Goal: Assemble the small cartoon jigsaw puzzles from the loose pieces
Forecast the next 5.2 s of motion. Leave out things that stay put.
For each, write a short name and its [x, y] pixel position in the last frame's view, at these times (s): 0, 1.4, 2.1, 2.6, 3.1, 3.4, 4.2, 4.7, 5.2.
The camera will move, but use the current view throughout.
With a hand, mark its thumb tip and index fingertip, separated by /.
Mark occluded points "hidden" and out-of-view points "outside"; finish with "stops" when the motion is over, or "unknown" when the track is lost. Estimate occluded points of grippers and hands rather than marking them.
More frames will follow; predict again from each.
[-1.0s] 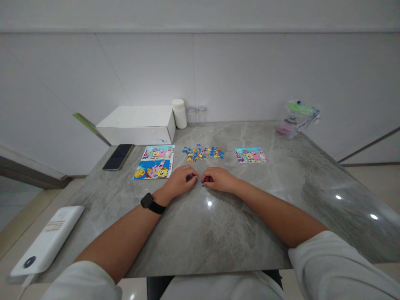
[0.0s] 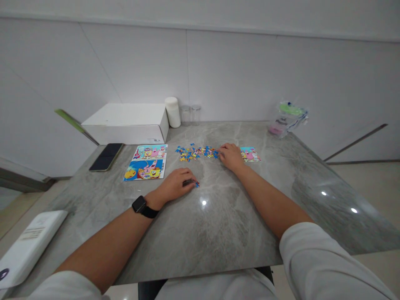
blue puzzle piece: hidden [220, 159] [195, 176] [195, 175] [209, 163] [212, 166] stops
left hand: [195, 184]/[197, 184] [193, 180]/[196, 181] [193, 176]/[191, 178] [193, 173]/[191, 177] [194, 177]/[194, 179] [197, 185]/[198, 183] stops
right hand: [220, 155]/[217, 152] [222, 160]/[222, 159] [196, 179]/[194, 177] [193, 173]/[196, 168] [209, 163]/[208, 160] [215, 164]/[213, 164] [222, 154]/[220, 153] [220, 160]/[217, 158] [220, 163]/[217, 162]

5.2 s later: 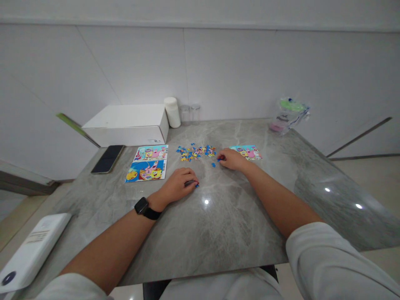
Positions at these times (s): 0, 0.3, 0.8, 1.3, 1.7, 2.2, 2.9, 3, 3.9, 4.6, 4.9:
blue puzzle piece: [219, 161] [218, 162] [220, 164] [211, 160] [212, 167] [207, 167] [212, 165] stops
left hand: [196, 184]/[199, 185] [196, 184]/[199, 185] [196, 184]/[198, 185] [196, 174]/[197, 173] [210, 165]/[207, 167] [206, 165]/[205, 169] [208, 166]/[208, 167] [208, 167]/[208, 166] [211, 176]/[214, 171] stops
right hand: [221, 162]/[218, 161] [222, 164]/[217, 162] [224, 165]/[219, 164] [213, 162]/[213, 158] [212, 167]/[213, 162] [215, 169]/[212, 162] [217, 170]/[213, 165] [218, 169]/[215, 165] [217, 170]/[215, 170] stops

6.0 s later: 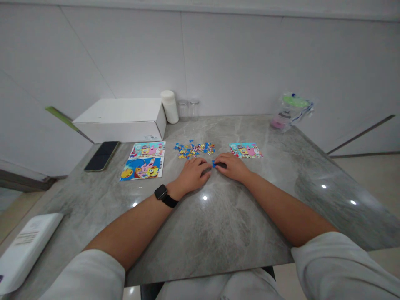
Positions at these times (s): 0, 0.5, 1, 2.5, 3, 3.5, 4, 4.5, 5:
blue puzzle piece: hidden hidden hidden [208, 148] [208, 146] [204, 159] stops
left hand: [210, 173]/[212, 168] [193, 156]/[194, 154] [195, 186]/[195, 182] [191, 178]/[193, 179] [191, 179]/[193, 180] [191, 178]/[194, 180] [191, 178]/[194, 179] [192, 179]/[194, 180] [200, 169]/[203, 163]
right hand: [216, 167]/[213, 165] [219, 162]/[216, 162] [220, 161]/[217, 161] [209, 151]/[206, 150] [210, 145]/[209, 146] [205, 163]/[204, 164] [207, 165]/[204, 165] [213, 152]/[211, 152] [219, 164]/[216, 163]

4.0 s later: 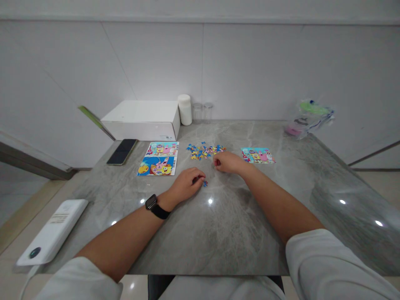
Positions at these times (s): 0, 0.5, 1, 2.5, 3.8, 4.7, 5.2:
left hand: [203, 179]/[205, 180] [204, 179]/[206, 180] [212, 171]/[215, 165] [216, 170]/[218, 169] [210, 166]/[213, 165] [206, 163]/[206, 153] [211, 167]/[210, 159]
right hand: [217, 167]/[215, 167] [225, 155]/[222, 155] [230, 167]/[227, 166] [234, 163]/[228, 159] stops

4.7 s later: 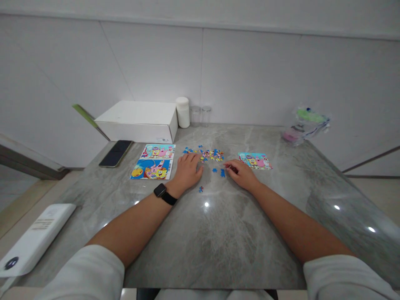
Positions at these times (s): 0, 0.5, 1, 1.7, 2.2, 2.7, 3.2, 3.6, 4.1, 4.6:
left hand: [202, 167]/[203, 157] [207, 172]/[206, 164] [208, 173]/[208, 162] [209, 174]/[208, 165] [209, 174]/[210, 165] [204, 170]/[203, 164] [204, 171]/[206, 164] stops
right hand: [228, 169]/[223, 166] [228, 169]/[223, 166] [228, 169]/[223, 167] [228, 169]/[223, 167] [227, 170]/[222, 167] [230, 157]/[225, 153] [227, 155]/[225, 155] [226, 154]/[221, 152] [224, 156]/[218, 152] [223, 157]/[216, 153]

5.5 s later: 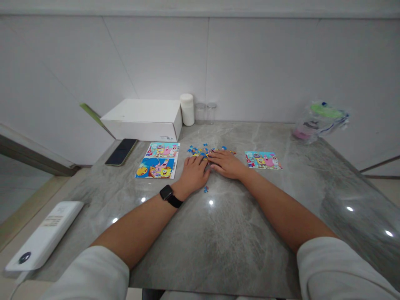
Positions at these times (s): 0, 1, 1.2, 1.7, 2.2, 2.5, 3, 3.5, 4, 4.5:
left hand: [210, 170]/[210, 162] [210, 171]/[210, 163] [210, 171]/[210, 162] [213, 173]/[214, 162] [214, 174]/[216, 164] [211, 169]/[213, 161] [177, 142]/[181, 138] [184, 155]/[186, 154] stops
right hand: [212, 166]/[206, 160] [214, 163]/[210, 159] [214, 165]/[208, 161] [215, 163]/[212, 162] [217, 160]/[213, 159] [216, 163]/[212, 162] [217, 159]/[213, 159] stops

